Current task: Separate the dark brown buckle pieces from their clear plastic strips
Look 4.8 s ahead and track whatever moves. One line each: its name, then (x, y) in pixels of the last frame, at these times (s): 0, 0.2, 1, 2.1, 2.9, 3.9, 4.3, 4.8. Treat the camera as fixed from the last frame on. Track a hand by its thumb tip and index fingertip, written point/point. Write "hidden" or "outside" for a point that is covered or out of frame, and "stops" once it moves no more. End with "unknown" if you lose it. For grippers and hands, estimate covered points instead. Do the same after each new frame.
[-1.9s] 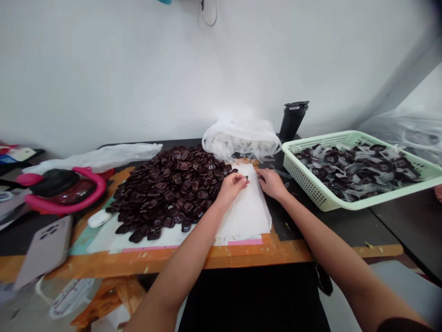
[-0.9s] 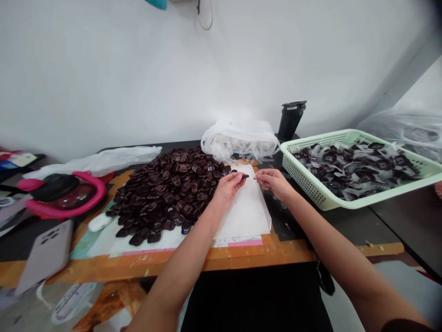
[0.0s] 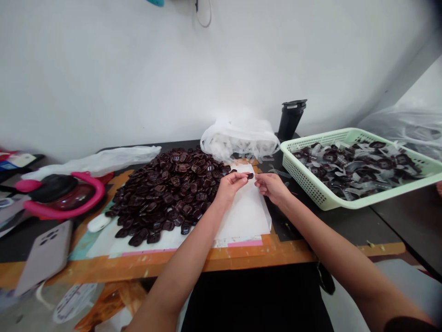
clear plastic strip: (255, 180) (255, 180) (252, 176) (251, 175) (251, 177) (245, 179) (251, 180) (251, 178)

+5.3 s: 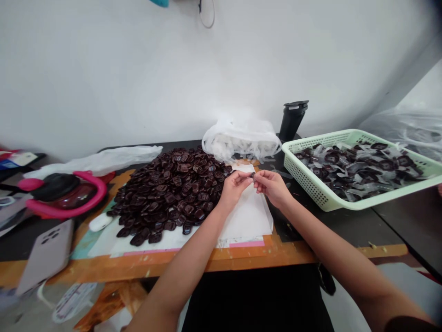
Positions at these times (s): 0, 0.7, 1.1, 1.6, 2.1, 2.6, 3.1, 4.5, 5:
dark brown buckle: (251, 175) (249, 184) (251, 177) (250, 176) (250, 179) (248, 181) (252, 181) hidden hidden
left hand: (254, 181)/(250, 178) (246, 175)/(247, 179) (249, 175)/(250, 178) (247, 175)/(248, 178) (248, 177)/(250, 178) (248, 176)/(248, 180) (240, 170)/(241, 179) (246, 196)/(245, 186) (246, 192)/(249, 186)
right hand: (254, 175)/(256, 179) (247, 187)/(246, 184) (248, 182)/(252, 178) (253, 178)/(254, 181) (252, 179)/(257, 178) (250, 182)/(251, 179) (251, 185)/(250, 181) (278, 189)/(266, 188) (271, 197)/(267, 191)

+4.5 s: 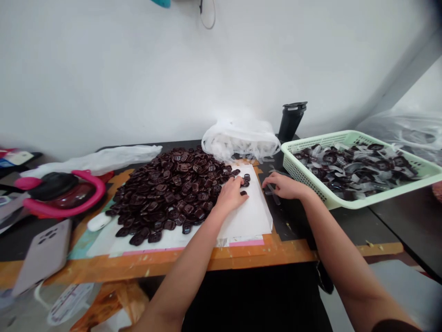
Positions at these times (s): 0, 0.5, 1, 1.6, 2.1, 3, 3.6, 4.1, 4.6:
dark brown buckle: (244, 184) (244, 187) (245, 178) stops
clear plastic strip: (269, 191) (267, 192) (257, 177) (252, 178) (250, 181) (250, 180) (249, 179) (251, 179) (252, 177)
left hand: (245, 196)/(245, 185) (245, 192)/(249, 185) (251, 183)/(246, 174) (250, 181)/(247, 172) (250, 184)/(245, 174) (252, 186)/(246, 178) (250, 179)/(247, 172) (254, 184)/(246, 172) (254, 182)/(250, 170)
right hand: (277, 189)/(265, 188) (271, 197)/(267, 191) (261, 178)/(261, 179) (256, 180)/(254, 179) (255, 182)/(252, 182) (254, 181)/(252, 181) (253, 181)/(252, 180) (255, 181)/(253, 180) (255, 178)/(255, 178)

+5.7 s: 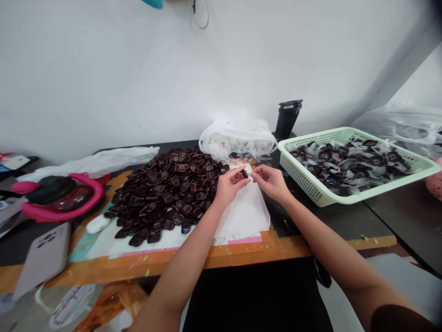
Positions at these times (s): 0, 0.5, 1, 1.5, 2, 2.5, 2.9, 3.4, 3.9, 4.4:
right hand: (251, 176)/(252, 178) (251, 178)/(252, 180) (252, 177)/(253, 179) (252, 180)/(252, 182) (253, 181)/(252, 183) (252, 180)/(252, 182) (251, 179)/(251, 181) (252, 178)/(249, 167) (252, 178)/(252, 173) (252, 178)/(254, 177)

